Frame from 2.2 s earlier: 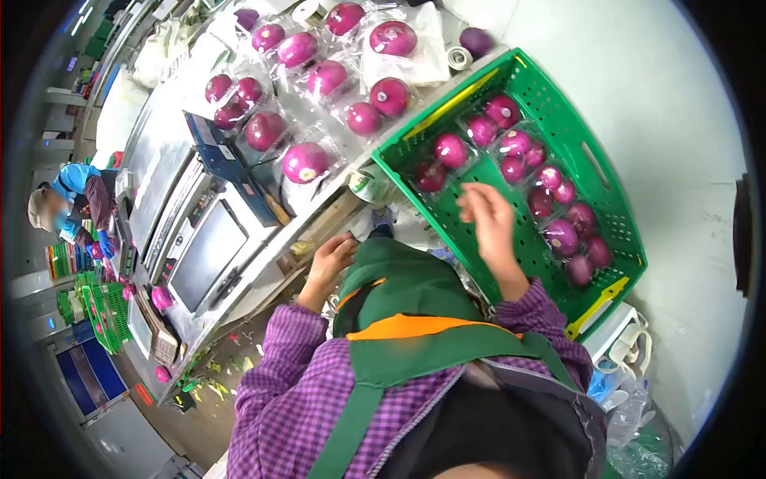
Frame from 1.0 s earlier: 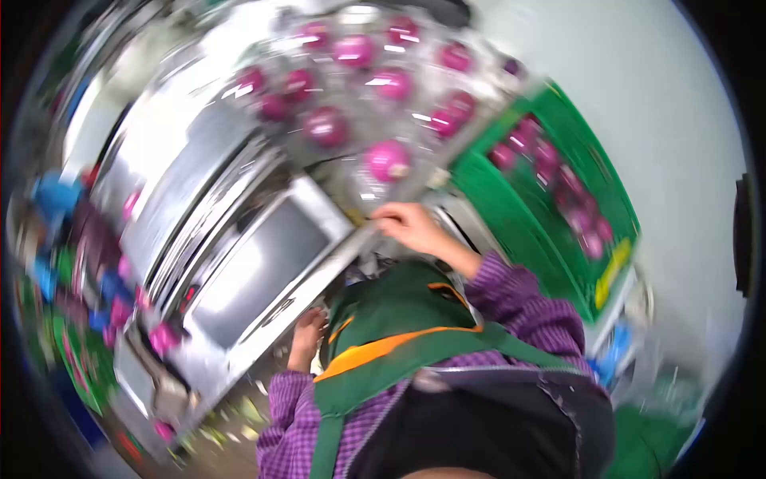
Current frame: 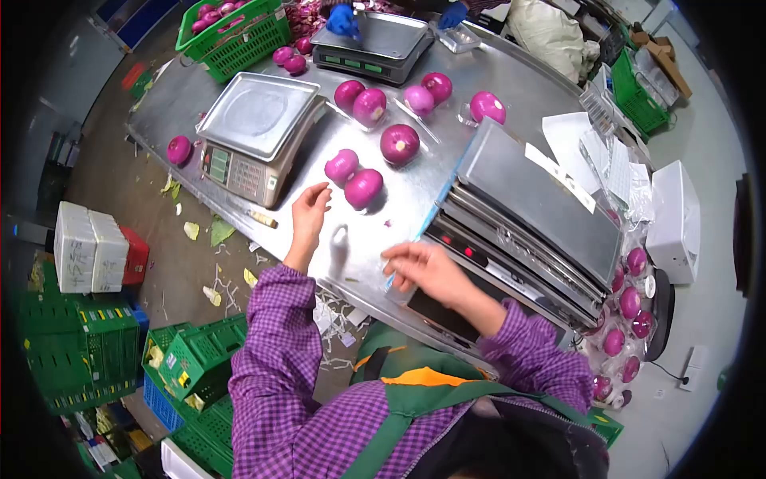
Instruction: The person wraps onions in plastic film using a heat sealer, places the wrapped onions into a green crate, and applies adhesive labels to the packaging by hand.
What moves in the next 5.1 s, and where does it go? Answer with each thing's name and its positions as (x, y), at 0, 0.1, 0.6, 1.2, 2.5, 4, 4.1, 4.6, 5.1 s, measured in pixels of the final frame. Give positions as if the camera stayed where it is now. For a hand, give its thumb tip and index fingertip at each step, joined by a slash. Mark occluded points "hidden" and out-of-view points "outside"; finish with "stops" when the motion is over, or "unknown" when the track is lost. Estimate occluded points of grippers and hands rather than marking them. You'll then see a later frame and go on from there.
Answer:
clear tray of two oval red onions: (360, 102) (360, 102) (360, 100) (362, 78) (597, 236) (586, 278) (568, 311) (519, 340) (516, 340)
left hand: (328, 192)/(327, 185) (326, 159)/(326, 153) (336, 85)/(341, 77) (337, 68)/(345, 62) (528, 217)/(527, 205) (561, 225)/(545, 246) (545, 257)/(531, 285) (494, 304)/(490, 323) (459, 299)/(467, 303)
right hand: (395, 264)/(384, 259) (390, 205)/(380, 199) (364, 88)/(392, 99) (374, 72)/(373, 80) (619, 278)/(612, 276) (618, 264)/(591, 269) (602, 295)/(572, 306) (560, 336)/(531, 345) (551, 362)/(540, 359)

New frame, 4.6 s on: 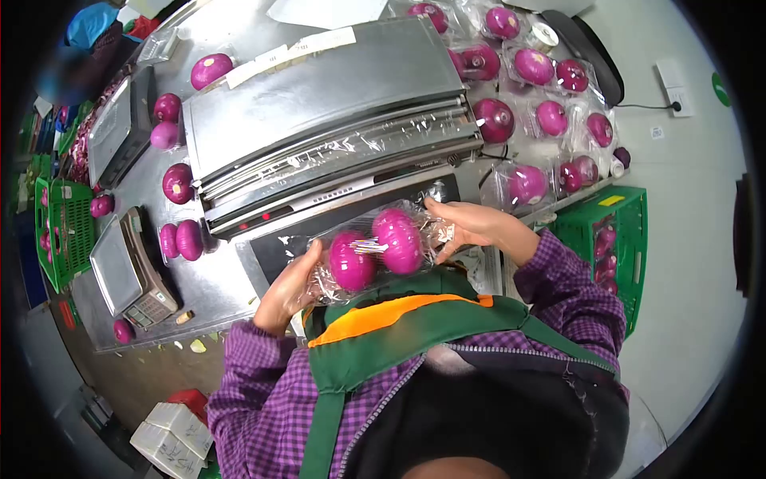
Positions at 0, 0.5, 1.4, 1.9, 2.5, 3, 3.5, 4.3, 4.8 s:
clear tray of two oval red onions: (376, 249) (371, 253) (381, 320) (435, 341) (582, 248) (589, 259) hidden hidden hidden
left hand: (317, 241)/(344, 251) (284, 269)/(304, 257) (367, 291)/(377, 281) (397, 288)/(436, 281) (549, 223)/(545, 219) (542, 247)/(532, 244) (519, 243)/(512, 235) (148, 164)/(143, 171) (162, 139)/(144, 147)
right hand: (426, 201)/(412, 230) (450, 231)/(435, 236) (389, 300)/(377, 290) (481, 314)/(447, 286) (600, 274)/(593, 245) (609, 267)/(600, 256) (593, 266)/(591, 262) (161, 99)/(164, 89) (151, 120)/(149, 103)

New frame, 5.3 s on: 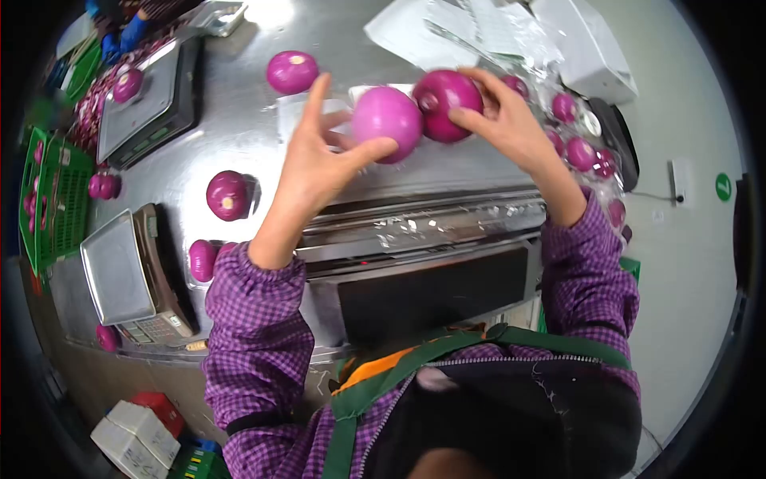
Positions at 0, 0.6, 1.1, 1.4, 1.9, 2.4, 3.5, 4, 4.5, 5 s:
clear tray of one pale and one dark onion: (415, 115) (480, 158) (480, 158) (480, 158) (491, 221) (469, 299) (450, 331) (492, 375) (535, 342) (590, 342)
left hand: (387, 146)/(323, 85) (398, 239)/(372, 223) (441, 344)/(439, 345) (415, 70)/(413, 78) (461, 185)/(462, 205) (436, 282)/(441, 299) (442, 330)/(442, 332) (478, 352)/(474, 348) (518, 323)/(521, 322) (580, 327)/(564, 321)
right hand: (448, 114)/(454, 75) (537, 218)/(549, 208) (626, 225)/(621, 222) (527, 83)/(510, 74) (542, 181)/(517, 187) (515, 269)/(494, 275) (477, 323)/(473, 323) (507, 360)/(511, 363) (578, 347)/(566, 325) (610, 349)/(604, 338)

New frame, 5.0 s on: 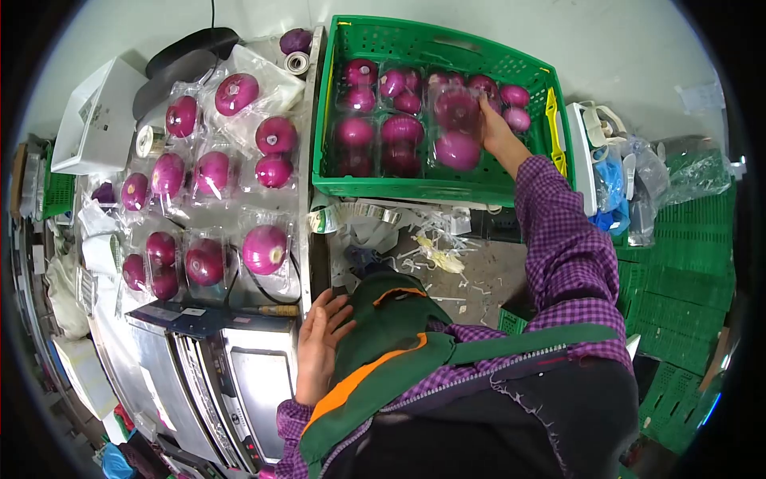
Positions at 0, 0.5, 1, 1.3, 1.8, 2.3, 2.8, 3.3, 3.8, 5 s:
clear tray of two bright magenta onions: (270, 476) (270, 476) (270, 476) (270, 476) (273, 478) (189, 462) (168, 424) (168, 424) (169, 424) (273, 433)
left hand: (318, 309)/(329, 293) (310, 317)/(315, 302) (252, 451)/(247, 440) outside outside (213, 471)/(196, 469) (220, 455)/(214, 454) outside (168, 427)/(171, 416) (283, 461)/(284, 444)
right hand: (483, 92)/(462, 97) (466, 135)/(464, 136) (156, 289)/(142, 275) outside outside/(254, 467) (176, 451)/(161, 437) (185, 373)/(180, 358) (152, 433)/(156, 436) (144, 395)/(156, 388) (263, 391)/(270, 395)

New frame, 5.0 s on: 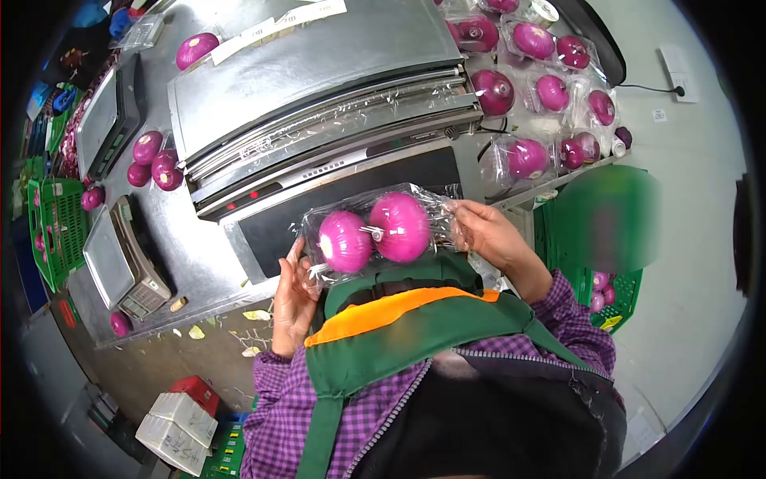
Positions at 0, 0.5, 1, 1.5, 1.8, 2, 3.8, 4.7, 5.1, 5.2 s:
clear tray of two bright magenta onions: (373, 234) (375, 253) (378, 259) (414, 293) (440, 251) (523, 219) hidden hidden hidden hidden
clear tray of one large and one small onion: (144, 158) (144, 158) (144, 158) (144, 158) (144, 158) (144, 158) (144, 158) (109, 147) (254, 60) (301, 53)
left hand: (285, 257)/(306, 243) (271, 267)/(285, 267) (360, 254)/(367, 251) (346, 295)/(367, 268) (348, 225)/(377, 226) (450, 199)/(462, 198) (254, 220)/(262, 208) (116, 182)/(103, 170) (219, 113)/(209, 74) (256, 99)/(245, 60)
right hand: (461, 210)/(447, 216) (470, 214)/(462, 231) (399, 255)/(388, 246) (403, 260)/(393, 263) (505, 268)/(471, 221) (547, 234)/(526, 201) (508, 58)/(500, 41) (121, 145)/(111, 111) (277, 73)/(289, 13) (327, 70)/(344, 18)

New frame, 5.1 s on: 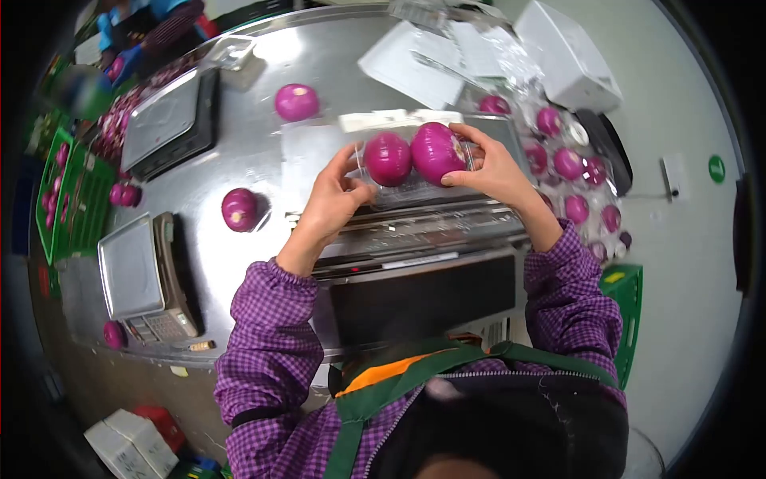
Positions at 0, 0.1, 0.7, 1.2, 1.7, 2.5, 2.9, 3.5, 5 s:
clear tray of one large and one small onion: (414, 156) (449, 165) (462, 163) (462, 163) (462, 169) (458, 315) (455, 320) (439, 342) (527, 302)
left hand: (371, 190)/(358, 145) (408, 191)/(395, 148) (387, 237)/(370, 228) (425, 299)/(430, 284) (422, 131)/(420, 140) (418, 297)/(426, 309) (385, 332)/(401, 326) (430, 335)/(430, 339) (485, 285)/(489, 284)
right hand: (443, 181)/(449, 126) (475, 192)/(480, 145) (506, 218)/(516, 212) (587, 224)/(581, 221) (496, 139)/(483, 143) (497, 295)/(490, 306) (515, 301)/(502, 297) (464, 335)/(458, 330) (567, 301)/(554, 279)

